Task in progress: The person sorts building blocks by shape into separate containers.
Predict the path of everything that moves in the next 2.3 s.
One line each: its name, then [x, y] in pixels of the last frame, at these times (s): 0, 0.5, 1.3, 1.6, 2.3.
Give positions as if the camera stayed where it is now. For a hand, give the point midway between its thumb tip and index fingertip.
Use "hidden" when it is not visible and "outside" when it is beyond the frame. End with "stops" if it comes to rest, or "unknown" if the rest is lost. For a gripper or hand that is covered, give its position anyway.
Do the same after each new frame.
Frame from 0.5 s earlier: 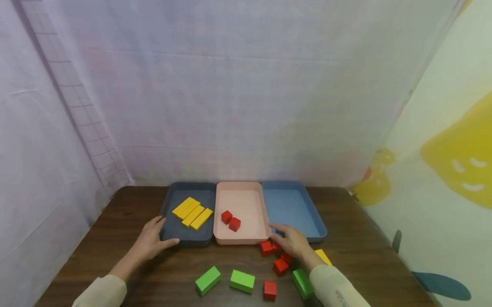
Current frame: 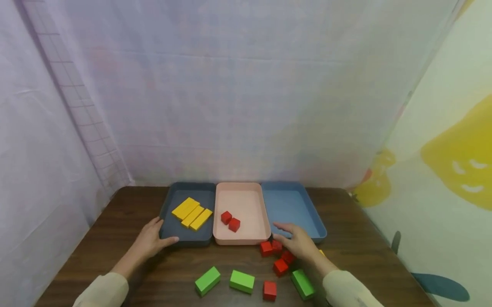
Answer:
red cube: [270, 290] [270, 290] [269, 290] [270, 268] [270, 210]
right hand: [279, 229] [276, 268] [272, 286] [272, 264] [274, 207]

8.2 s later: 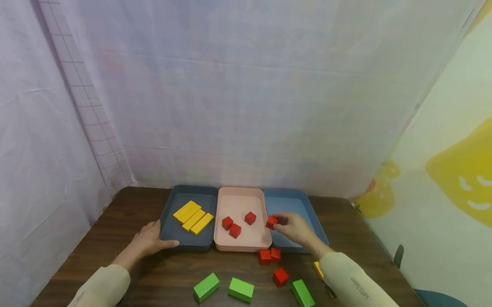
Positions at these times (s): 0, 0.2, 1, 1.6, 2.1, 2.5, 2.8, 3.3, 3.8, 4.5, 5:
red cube: [272, 222] [266, 218] [245, 222] [246, 226] stops
red cube: [281, 276] [281, 276] [281, 276] [281, 276] [281, 276] [281, 276] [281, 276] [280, 277] [278, 275] [276, 238] [265, 220]
right hand: [278, 220] [273, 216] [255, 216] [264, 215] [270, 223] [280, 244] [286, 264] [284, 271] [283, 269] [280, 235] [270, 217]

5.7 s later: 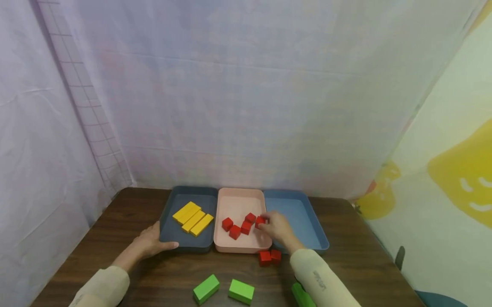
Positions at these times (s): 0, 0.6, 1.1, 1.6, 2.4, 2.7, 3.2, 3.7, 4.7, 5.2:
red cube: [276, 256] [276, 256] [276, 256] [276, 256] [276, 258] [277, 260] [277, 249] [262, 227] [250, 232] [249, 231]
right hand: [266, 219] [271, 216] [272, 222] [280, 242] [282, 256] [283, 257] [283, 246] [269, 224] [259, 225] [265, 227]

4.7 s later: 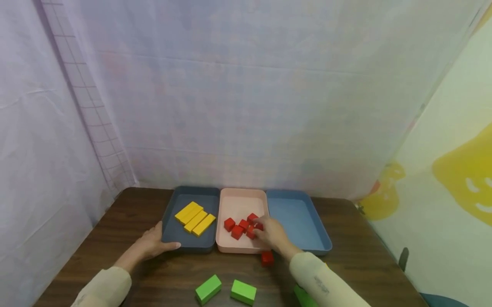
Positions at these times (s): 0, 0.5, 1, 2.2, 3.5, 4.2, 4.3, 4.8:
red cube: [267, 258] [267, 258] [267, 258] [265, 261] [262, 238] stops
right hand: [261, 225] [267, 228] [273, 245] [273, 258] [269, 229] [299, 227] [308, 233] [329, 271]

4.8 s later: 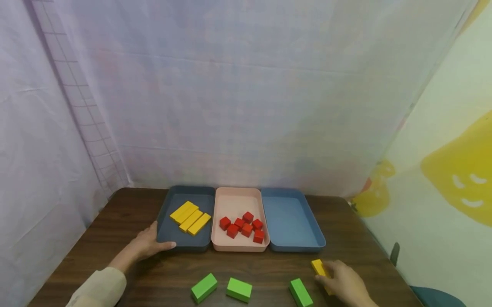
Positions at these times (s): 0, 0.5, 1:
long yellow block: [321, 273] [315, 264] [255, 231]
right hand: [323, 267] [321, 262] [263, 230]

